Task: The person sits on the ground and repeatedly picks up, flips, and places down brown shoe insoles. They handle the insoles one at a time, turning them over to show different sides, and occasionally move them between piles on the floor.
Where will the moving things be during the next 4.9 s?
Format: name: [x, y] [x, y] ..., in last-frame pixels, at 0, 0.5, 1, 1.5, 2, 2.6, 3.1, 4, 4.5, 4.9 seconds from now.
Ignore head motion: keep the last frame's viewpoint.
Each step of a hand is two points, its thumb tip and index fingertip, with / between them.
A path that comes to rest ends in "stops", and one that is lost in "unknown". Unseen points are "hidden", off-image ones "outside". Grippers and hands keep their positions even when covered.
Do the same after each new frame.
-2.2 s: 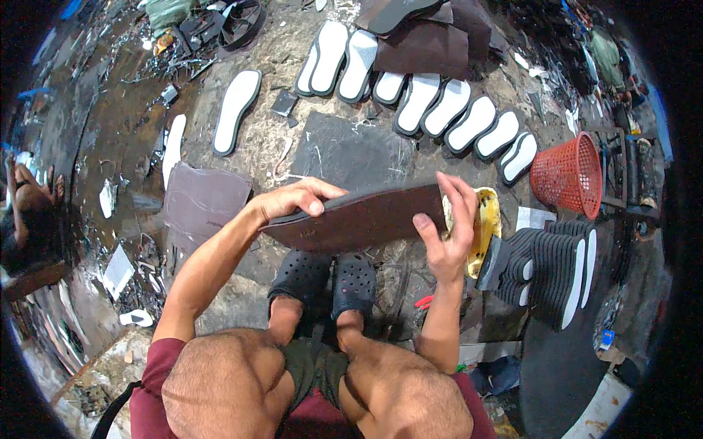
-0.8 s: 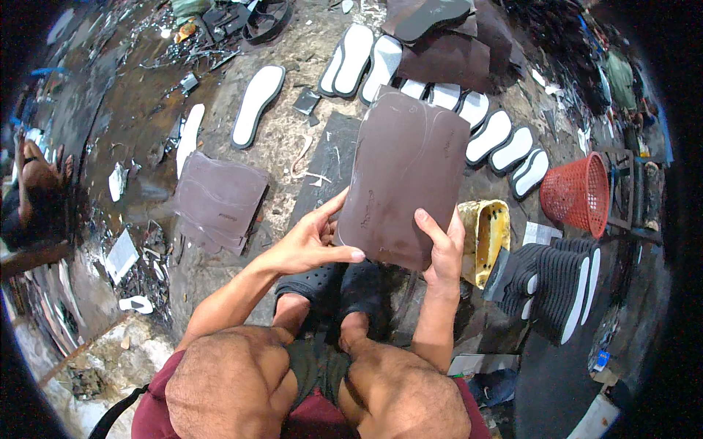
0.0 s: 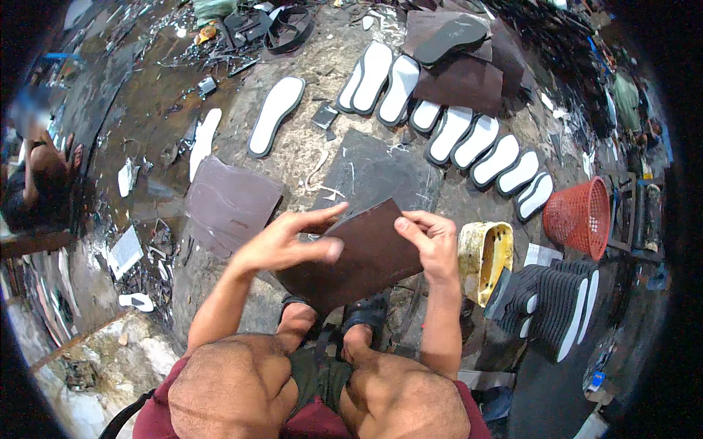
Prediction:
brown leather sheet: [349, 257] [375, 203] [459, 86] stops
brown leather sheet: [233, 205] [233, 205] [240, 203] [251, 199] [305, 293] [367, 210] [367, 210] [370, 211] [367, 213] [369, 204]
black and white shoe sole: [371, 77] [371, 77] [371, 77] [371, 77] [371, 77] [371, 77] [386, 161] [493, 228] [479, 231] [373, 225]
black and white shoe sole: [351, 85] [351, 85] [351, 85] [351, 85] [351, 85] [351, 85] [355, 178] [295, 164] stops
left hand: [337, 253]/[345, 216] [274, 178]/[273, 163] [196, 197]/[190, 198] [212, 179]/[206, 175] [302, 297]/[307, 273] [359, 106]/[339, 76] [362, 225]/[342, 191] [338, 236]/[348, 220] [347, 178]/[349, 181] [319, 226]/[314, 209]
right hand: [398, 223]/[396, 218] [432, 170]/[430, 168] [423, 161]/[434, 147] [382, 218]/[388, 202] [342, 285]/[332, 246] [356, 270]/[358, 240] [362, 199]/[400, 174] [482, 255]/[488, 206] [481, 227]/[479, 213] [431, 223]/[445, 209]

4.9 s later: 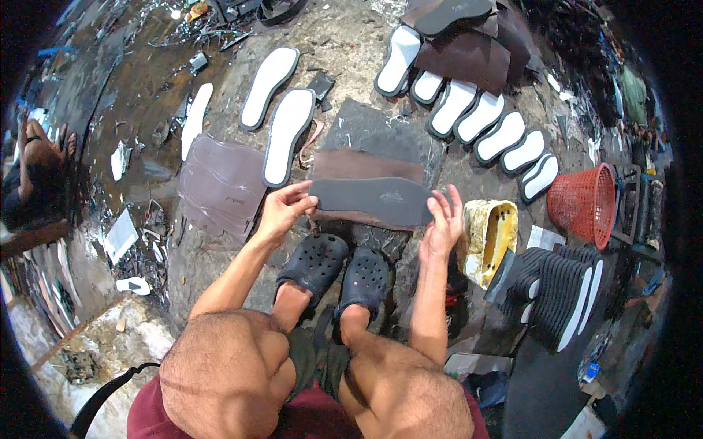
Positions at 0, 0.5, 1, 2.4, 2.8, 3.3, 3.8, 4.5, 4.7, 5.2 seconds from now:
brown leather sheet: [368, 176] [368, 176] [368, 176] [390, 150] [389, 198] [376, 188] stops
black and white shoe sole: [371, 201] [366, 208] [366, 206] hidden [389, 172] [374, 168] stops
black and white shoe sole: [288, 135] [288, 135] [288, 135] [288, 135] [290, 127] [402, 200] [467, 187] [376, 205] stops
left hand: [315, 201]/[310, 183] [313, 203]/[308, 198] [324, 207]/[320, 190] [359, 190]/[374, 203] [306, 160]/[295, 152] [349, 210]/[360, 190] [358, 178]/[361, 176] [324, 197]/[320, 188] stops
right hand: [433, 200]/[447, 187] [414, 211]/[421, 198] [411, 211]/[422, 199] [407, 220]/[437, 170] [433, 214]/[446, 196] [456, 184]/[476, 158] [518, 209]/[528, 191] [418, 204]/[428, 188] [416, 205]/[425, 189] [414, 206]/[422, 195]

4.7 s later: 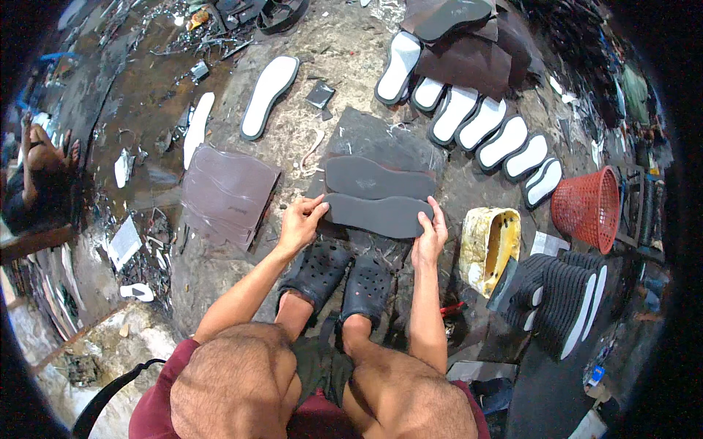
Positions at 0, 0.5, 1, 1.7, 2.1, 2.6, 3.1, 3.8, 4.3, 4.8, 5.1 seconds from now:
brown leather sheet: [379, 198] [379, 198] [379, 198] [379, 198] [379, 198] [379, 198] [378, 197] [378, 139] [394, 147] [402, 157] [408, 163]
left hand: [326, 206]/[323, 197] [327, 209]/[319, 200] [333, 216]/[349, 190] [335, 217]/[349, 196] [342, 206]/[346, 184] [349, 197]/[353, 180] [345, 193]/[352, 164] [356, 199]/[354, 185] [380, 211]/[367, 187] [355, 185]/[371, 178] [371, 214]/[364, 167]
right hand: [420, 214]/[429, 197] [417, 215]/[425, 204] [416, 218]/[425, 207] [414, 215]/[422, 205] [415, 218]/[424, 206] [415, 215]/[423, 203] [412, 217]/[435, 209] [448, 193]/[461, 167] [409, 209]/[421, 181] [426, 198]/[435, 169] [429, 192]/[440, 167]

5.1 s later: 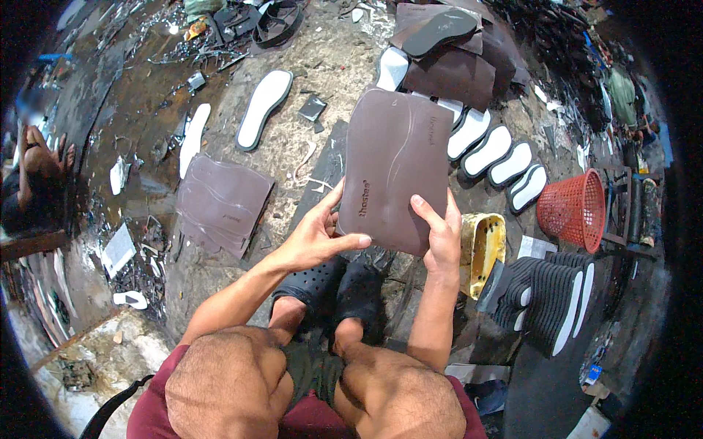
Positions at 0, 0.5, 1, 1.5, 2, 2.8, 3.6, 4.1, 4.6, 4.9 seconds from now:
brown leather sheet: [395, 172] [387, 165] [450, 79] stops
brown leather sheet: [224, 204] [224, 204] [231, 196] [381, 188] [355, 195] [355, 195] [359, 203] [359, 178] [360, 184] [360, 184]
black and white shoe sole: [392, 71] [392, 71] [392, 71] [392, 71] [385, 71] [277, 147] [318, 110] stops
black and white shoe sole: hidden hidden hidden hidden hidden [396, 77] [417, 186] [456, 185] [366, 206] [361, 212]
left hand: [361, 219]/[354, 176] [224, 179]/[210, 164] [202, 196]/[203, 184] [307, 199]/[328, 190] [333, 238]/[337, 208] [290, 174]/[289, 155] [340, 235]/[348, 192] [336, 169]/[339, 175] [313, 200]/[311, 196] [311, 210]/[305, 202]
right hand: [414, 198]/[424, 174] [425, 177]/[422, 161] [365, 186]/[384, 151] [383, 230]/[378, 216] [362, 105]/[395, 83] [374, 103]/[396, 85] [462, 183]/[473, 166] [505, 212]/[512, 203] [411, 207]/[419, 194] [404, 211]/[411, 199]

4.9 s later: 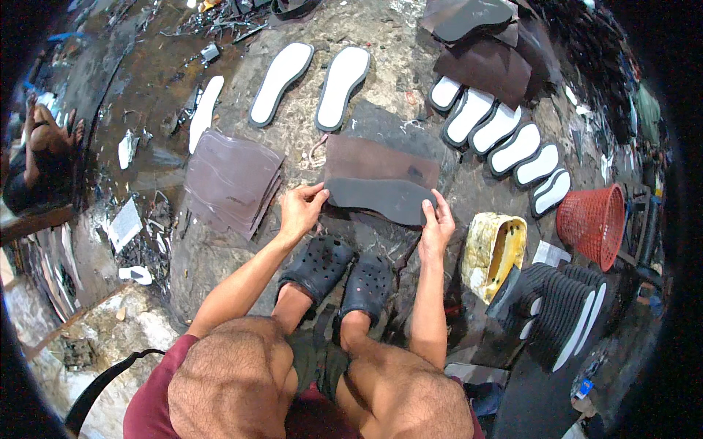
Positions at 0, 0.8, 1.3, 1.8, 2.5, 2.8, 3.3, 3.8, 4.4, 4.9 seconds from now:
brown leather sheet: [381, 171] [381, 171] [381, 171] [386, 218] [391, 149] [411, 206] [381, 203] [391, 211] [385, 193] [385, 193]
black and white shoe sole: [343, 87] [343, 87] [343, 87] [343, 87] [343, 87] [344, 84] [391, 151] [496, 197] [390, 208] [382, 211]
black and white shoe sole: [379, 200] [377, 200] [387, 200] [393, 193] [406, 178] [414, 168] [387, 181] [398, 177] [386, 173] [386, 173]
left hand: [326, 193]/[320, 185] [326, 196]/[319, 188] [363, 214]/[372, 198] [344, 206]/[359, 197] [350, 166]/[374, 173] [339, 122]/[338, 124] [340, 158]/[362, 146] [362, 192]/[370, 189] [336, 197]/[335, 192] [330, 201]/[325, 195]
right hand: [425, 203]/[432, 190] [424, 205]/[436, 193] [422, 205]/[442, 196] [463, 196]/[463, 170] [383, 229]/[397, 193] [453, 225]/[462, 207] [474, 193]/[498, 170] [544, 231]/[558, 225] [438, 213]/[451, 201] [426, 215]/[439, 204]

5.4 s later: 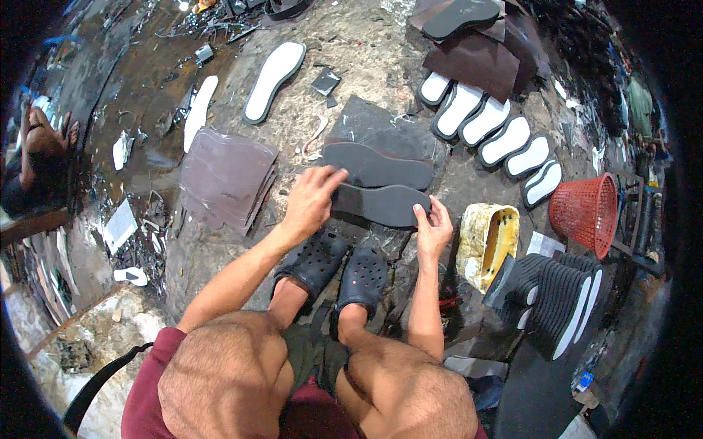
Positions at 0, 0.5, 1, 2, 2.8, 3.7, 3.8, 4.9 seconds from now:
brown leather sheet: [378, 187] [378, 187] [378, 187] [400, 200] [396, 158] [404, 148] [429, 124] [498, 55]
brown leather sheet: [227, 179] [227, 179] [227, 179] [227, 179] [227, 179] [241, 175] [241, 174] [416, 167]
left hand: [326, 200]/[334, 172] [322, 200]/[346, 185] [354, 204]/[357, 187] [357, 245]/[368, 195] [354, 181]/[364, 173] [201, 160]/[193, 154] [210, 160]/[202, 154] [326, 197]/[371, 181]
right hand: [418, 206]/[430, 196] [417, 206]/[429, 197] [419, 206]/[431, 200] [455, 172]/[453, 165] [413, 195]/[436, 159] [442, 173]/[447, 139] [468, 152]/[472, 122] [424, 223]/[418, 189]

